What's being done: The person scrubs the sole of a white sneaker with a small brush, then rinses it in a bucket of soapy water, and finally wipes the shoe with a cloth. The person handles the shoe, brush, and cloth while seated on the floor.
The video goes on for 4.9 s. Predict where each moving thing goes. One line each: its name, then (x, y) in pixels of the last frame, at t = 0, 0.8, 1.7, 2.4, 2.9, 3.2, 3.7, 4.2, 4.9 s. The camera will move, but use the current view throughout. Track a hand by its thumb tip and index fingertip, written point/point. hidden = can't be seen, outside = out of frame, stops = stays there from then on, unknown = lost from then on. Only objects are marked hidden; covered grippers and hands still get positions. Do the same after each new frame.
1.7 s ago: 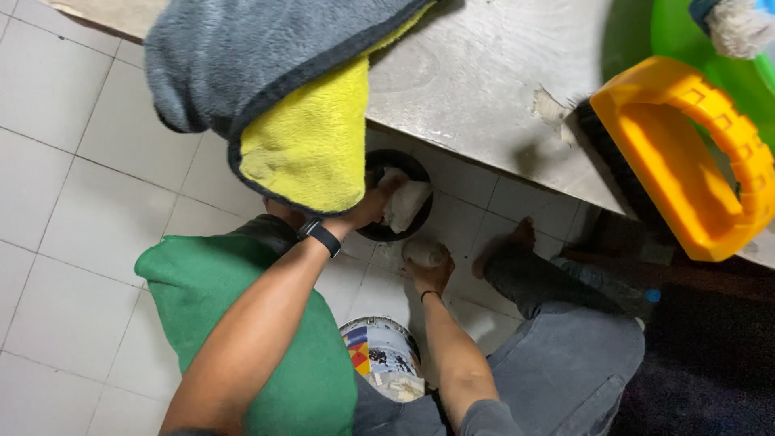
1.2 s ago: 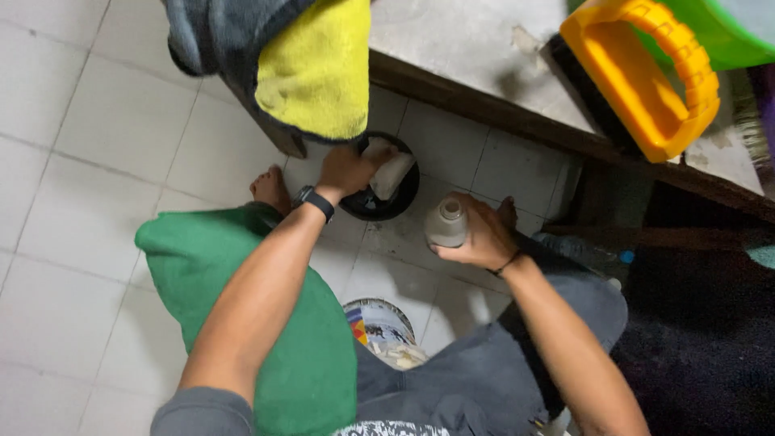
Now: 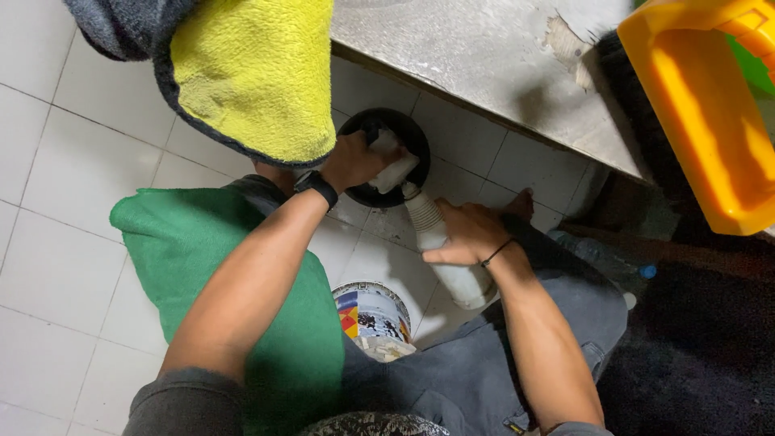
white sneaker: (391, 162) (387, 154) (383, 148) (376, 156) (375, 150) (379, 150) (387, 157) (403, 155) (417, 201)
translucent ribbed plastic bottle: (444, 246) (449, 244) (443, 242) (446, 237) (443, 237) (431, 225) (416, 220) (428, 221) (427, 238)
left hand: (408, 143)/(377, 153) (401, 121)/(375, 149) (395, 118)/(362, 144) (378, 113)/(372, 124) (375, 116)/(360, 133) (387, 121)/(362, 141) (405, 119)/(365, 153) (413, 114)/(383, 144) (413, 186)/(379, 188)
right hand: (415, 257)/(437, 217) (417, 253)/(441, 213) (411, 252)/(434, 211) (410, 247)/(440, 206) (408, 246)/(435, 204) (404, 239)/(429, 208) (396, 226)/(427, 201) (426, 246)/(449, 222) outside

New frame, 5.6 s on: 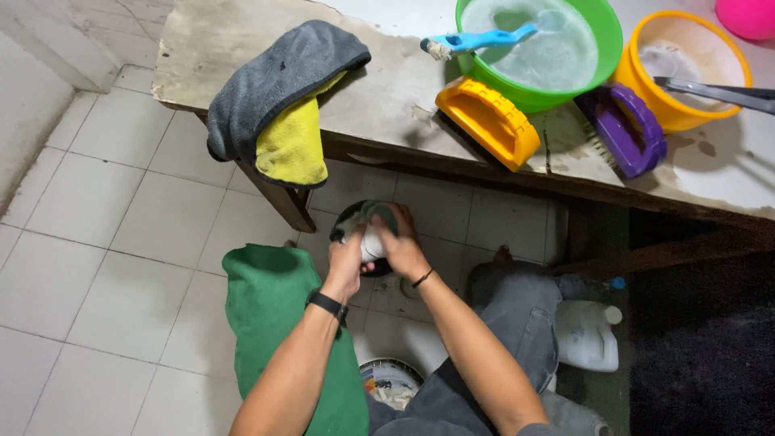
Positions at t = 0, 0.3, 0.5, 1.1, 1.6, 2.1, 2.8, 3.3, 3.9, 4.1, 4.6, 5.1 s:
white sneaker: (369, 236) (385, 217) (386, 226) (383, 225) (371, 224) (389, 235) (389, 266) (388, 259) (383, 277) (384, 285) (391, 290) (399, 292)
small teal cloth: (384, 218) (378, 243) (403, 249) (392, 251) (398, 261) (392, 260) (437, 249) (442, 236) (416, 254) (418, 250) (433, 241) (449, 246)
left hand: (366, 220)/(369, 241) (359, 217)/(364, 230) (371, 223)/(375, 238) (364, 227)/(368, 240) (347, 230)/(352, 244) (373, 242)/(370, 261) (366, 261)/(362, 283) (356, 260)/(353, 284) (361, 284)/(354, 314) (363, 289)/(353, 315) (365, 295)/(354, 318) (369, 296)/(361, 315)
right hand: (377, 217)/(376, 205) (366, 258)/(364, 250) (393, 274)/(398, 265) (400, 261)/(398, 248) (393, 269)/(394, 261) (385, 282)/(389, 264) (453, 220)/(448, 220) (439, 235)/(444, 239) (416, 257)/(421, 271) (418, 248)/(428, 263) (433, 233)/(443, 244) (437, 233)/(450, 219)

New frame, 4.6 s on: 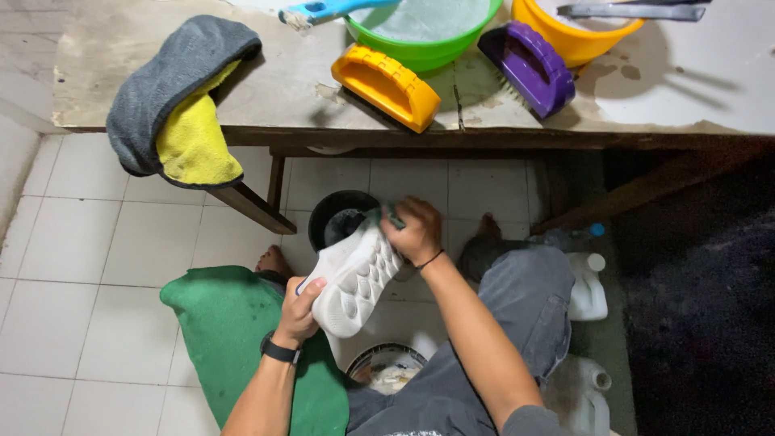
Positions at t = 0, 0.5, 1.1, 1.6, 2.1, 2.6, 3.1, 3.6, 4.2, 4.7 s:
white sneaker: (355, 274) (360, 274) (370, 294) (379, 285) (374, 282) (369, 269) (361, 271) (356, 266) (344, 262) (350, 255)
small teal cloth: (390, 218) (408, 221) (427, 212) (420, 208) (411, 212) (414, 203) (388, 226) (375, 242) (412, 218) (401, 226)
left hand: (327, 283)/(322, 307) (330, 283)/(326, 303) (373, 287)/(373, 242) (381, 286)/(381, 251) (384, 274)/(376, 255) (377, 267)/(372, 249) (368, 253)/(356, 250) (362, 254)/(350, 253) (333, 251)/(325, 243) (352, 250)/(338, 246)
right hand: (383, 210)/(394, 220) (386, 209)/(402, 193) (450, 176)/(422, 189) (412, 189)/(414, 185) (408, 196)/(408, 191) (404, 199)/(411, 192) (379, 222)/(384, 218) (363, 236)/(366, 232) (400, 209)/(403, 206) (392, 224)/(397, 218)

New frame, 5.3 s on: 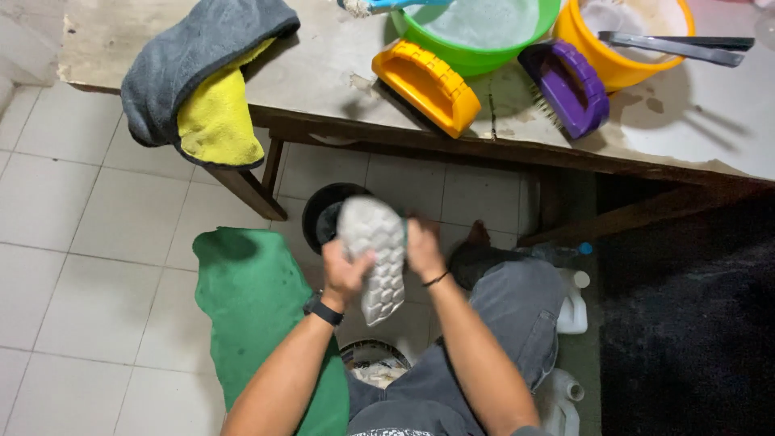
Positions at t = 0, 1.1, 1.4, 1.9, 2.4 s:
white sneaker: (374, 258) (369, 280) (341, 280) (336, 266) (396, 286)
small teal cloth: (406, 233) (404, 311) (445, 303) (345, 339) (545, 234)
left hand: (377, 251)/(368, 251) (376, 336)/(371, 310) (333, 333)/(311, 298) (325, 318)/(307, 296) (360, 335)/(356, 288)
right hand: (404, 223)/(404, 222) (392, 323)/(388, 310) (468, 286)/(442, 275) (332, 350)/(327, 319) (575, 212)/(567, 217)

